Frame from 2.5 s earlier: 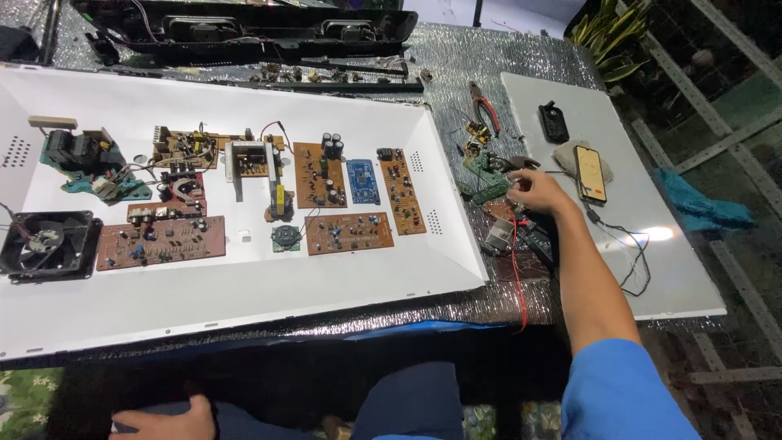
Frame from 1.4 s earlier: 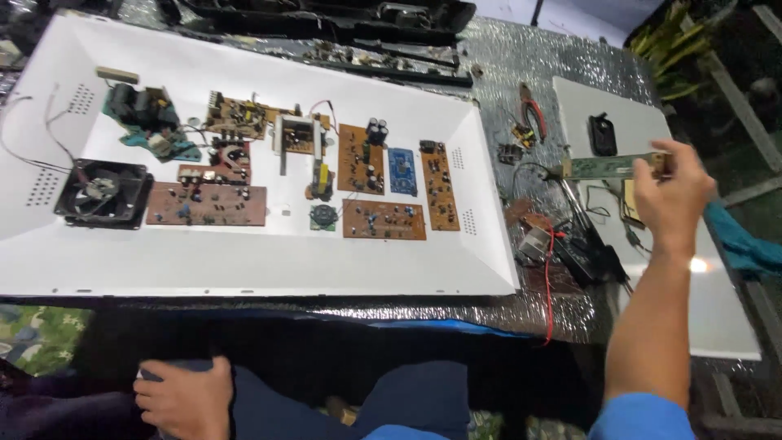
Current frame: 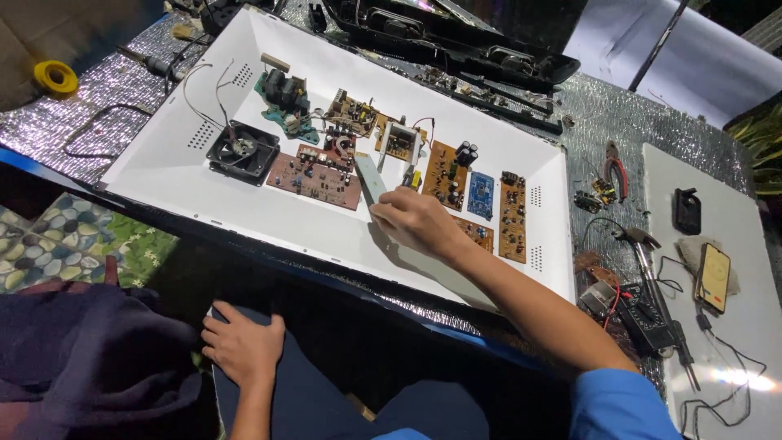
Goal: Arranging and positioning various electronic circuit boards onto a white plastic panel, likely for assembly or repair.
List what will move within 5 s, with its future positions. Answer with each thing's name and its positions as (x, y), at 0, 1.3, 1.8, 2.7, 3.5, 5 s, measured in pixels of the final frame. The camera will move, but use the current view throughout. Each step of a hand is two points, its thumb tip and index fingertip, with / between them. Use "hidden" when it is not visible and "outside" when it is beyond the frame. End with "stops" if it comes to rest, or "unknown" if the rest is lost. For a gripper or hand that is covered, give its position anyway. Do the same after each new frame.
long green circuit board with gold ends: (370, 181) (394, 218) (404, 237) (396, 418) (283, 372) (253, 374)
pinkish-brown rectangular circuit board: (314, 181) (314, 181) (314, 181) (314, 181) (314, 181) (330, 191)
left hand: (276, 314)/(215, 305) (276, 315)/(216, 304) (276, 315)/(216, 306) (277, 310)/(216, 305) (256, 346)/(291, 347) (227, 352)/(266, 358)
right hand: (380, 217)/(376, 213) (420, 230)/(411, 215) (435, 254)/(422, 240) (460, 412)/(425, 393) (356, 374)/(345, 359) (359, 217)/(360, 174)

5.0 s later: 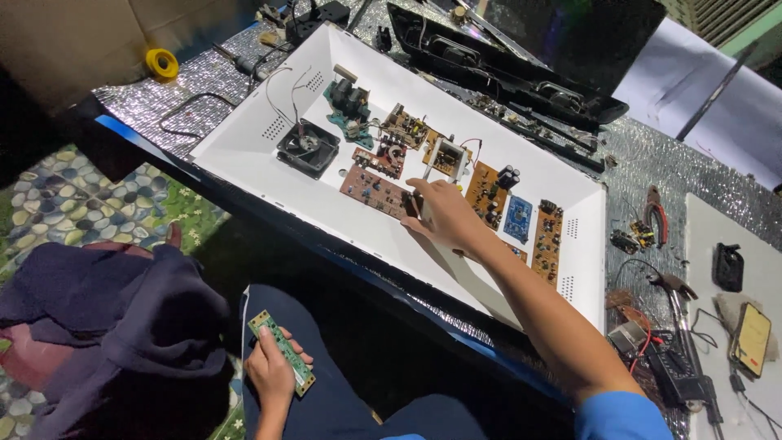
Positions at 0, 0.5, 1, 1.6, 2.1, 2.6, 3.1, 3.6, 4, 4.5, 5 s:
right hand: (402, 221)/(409, 182) (409, 225)/(414, 185) (411, 230)/(417, 183) (450, 186)/(447, 162) (459, 203)/(453, 184) (450, 213)/(451, 195) (443, 227)/(444, 209) (447, 196)/(458, 183) (454, 175)/(459, 146) (449, 176)/(457, 154) (437, 158)/(439, 141)

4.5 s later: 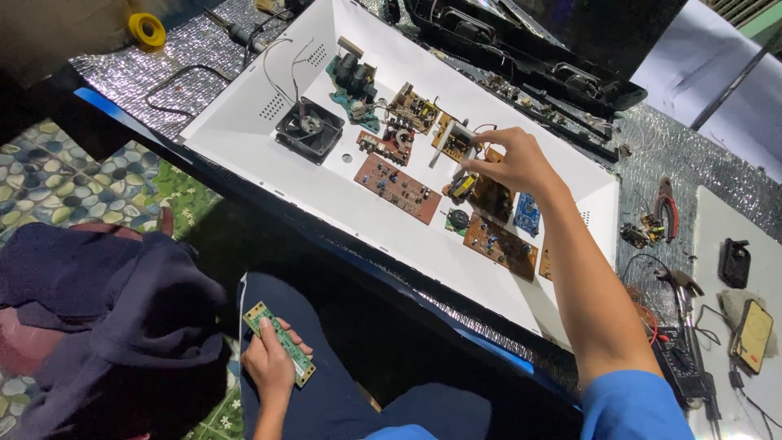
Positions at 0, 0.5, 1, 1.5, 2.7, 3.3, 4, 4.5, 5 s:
black square cooling fan: (309, 130) (309, 130) (309, 130) (309, 130) (309, 130) (309, 130) (327, 135) stops
tan power supply circuit board: (414, 109) (414, 109) (414, 109) (414, 109) (404, 111) (393, 113) (393, 113) (393, 113) (404, 109)
right hand: (461, 165)/(469, 141) (449, 146)/(452, 127) (401, 159)/(396, 132) (400, 148)/(402, 124) (418, 114)/(409, 92) (315, 132)/(324, 84) (325, 151)/(331, 103) (397, 88)/(402, 62) (412, 113)/(414, 91)

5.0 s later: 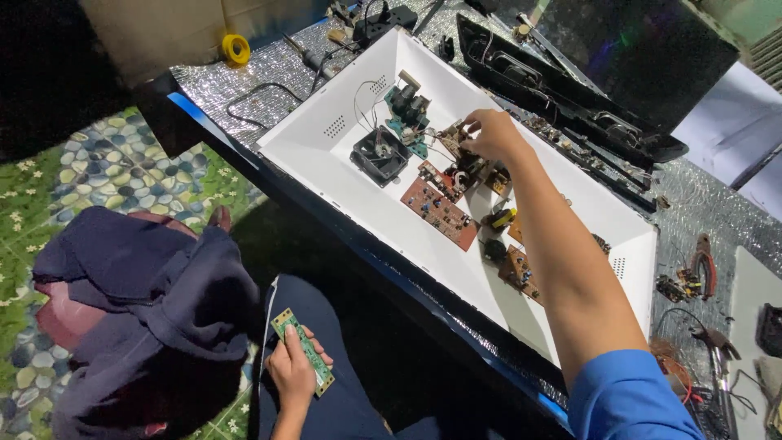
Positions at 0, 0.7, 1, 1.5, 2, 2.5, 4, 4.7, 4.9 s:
right hand: (461, 145)/(464, 126) (467, 134)/(462, 116) (532, 149)/(527, 134) (588, 229)/(586, 204) (566, 270)/(571, 235) (602, 266)/(609, 237) (553, 300)/(555, 270) (602, 268)/(605, 270) (603, 269)/(607, 270)

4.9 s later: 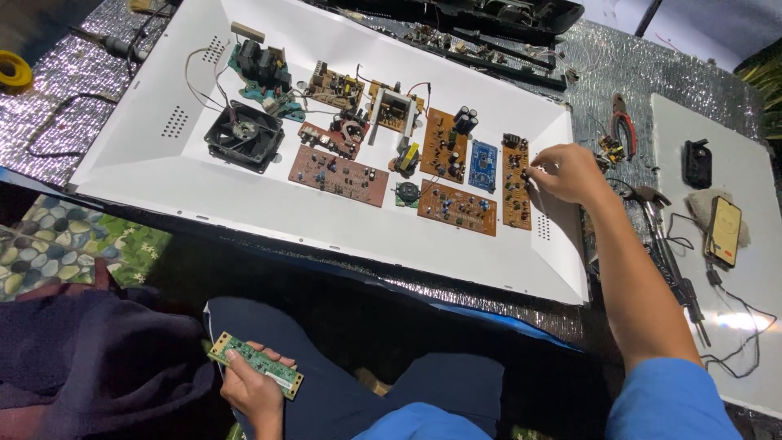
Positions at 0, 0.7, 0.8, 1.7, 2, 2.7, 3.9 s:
long green circuit board with gold ends: (257, 365) (257, 365) (257, 365) (282, 364) (336, 357) (505, 291) (338, 112)
left hand: (226, 351)/(267, 351) (228, 351)/(268, 350) (227, 350)/(268, 350) (248, 353)/(290, 343) (316, 348)/(345, 346) (244, 334)/(215, 345) (277, 318)/(215, 330)
right hand: (526, 170)/(531, 169) (518, 176)/(528, 163) (518, 171)/(525, 157) (392, 370)/(360, 324) (350, 389)/(340, 338) (520, 315)/(524, 301) (358, 133)/(361, 116)

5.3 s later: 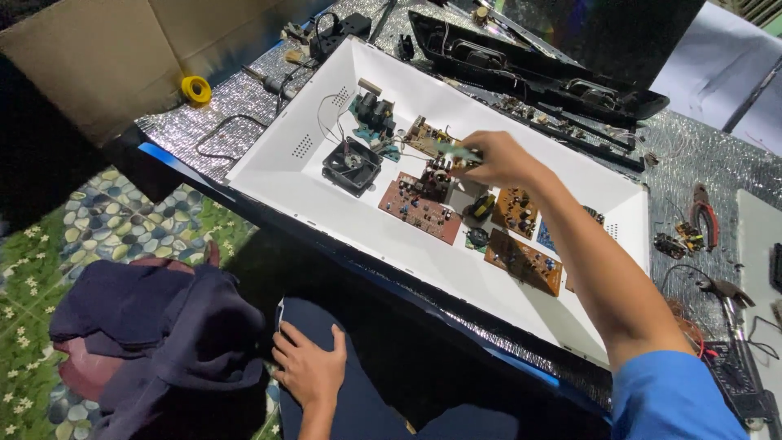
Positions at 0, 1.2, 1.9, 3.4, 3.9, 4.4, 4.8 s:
long green circuit board with gold ends: (459, 153) (488, 190) (474, 233) (366, 166) (374, 168) (387, 160) (514, 136)
black square cooling fan: (352, 165) (352, 165) (352, 165) (355, 171) (363, 178) stops
right hand: (452, 175)/(451, 158) (487, 220)/(494, 183) (485, 252)/(482, 227) (358, 187)/(374, 151) (367, 194)/(382, 150) (393, 180)/(398, 152) (511, 164)/(521, 133)

